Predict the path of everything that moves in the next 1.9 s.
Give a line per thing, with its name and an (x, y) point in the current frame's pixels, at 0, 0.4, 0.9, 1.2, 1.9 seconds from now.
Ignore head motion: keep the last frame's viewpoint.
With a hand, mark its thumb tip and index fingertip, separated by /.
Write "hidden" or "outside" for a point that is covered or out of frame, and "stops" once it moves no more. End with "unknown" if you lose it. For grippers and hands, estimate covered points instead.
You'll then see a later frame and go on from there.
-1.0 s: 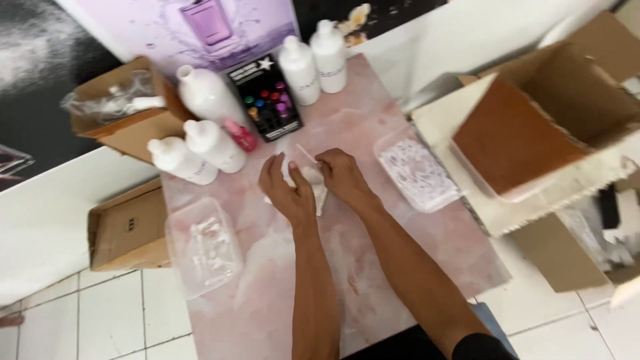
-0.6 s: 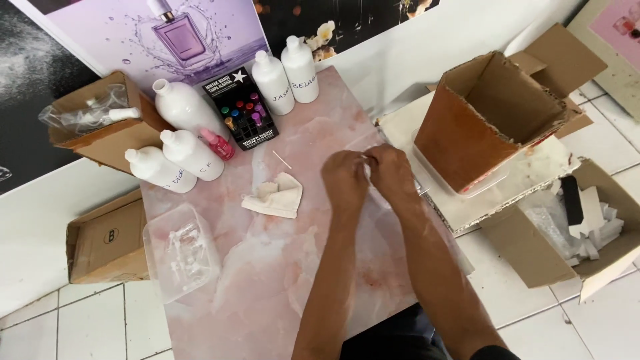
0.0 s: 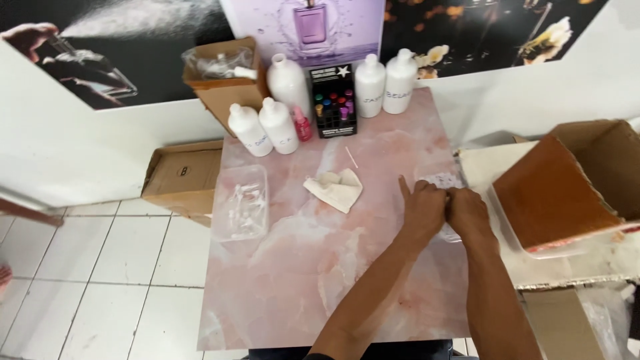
small clear sample vial: hidden hidden hidden (358, 170) (314, 144)
small white plastic vial stopper: hidden hidden (427, 164) (370, 163) (311, 140)
left hand: (440, 201)/(443, 200) (445, 201)/(445, 192) (422, 168)/(428, 160) (372, 161)/(370, 156) (316, 143)/(312, 137)
right hand: (446, 202)/(443, 200) (459, 197)/(451, 195) (432, 166)/(429, 157) (371, 163)/(369, 157) (344, 141)/(337, 134)

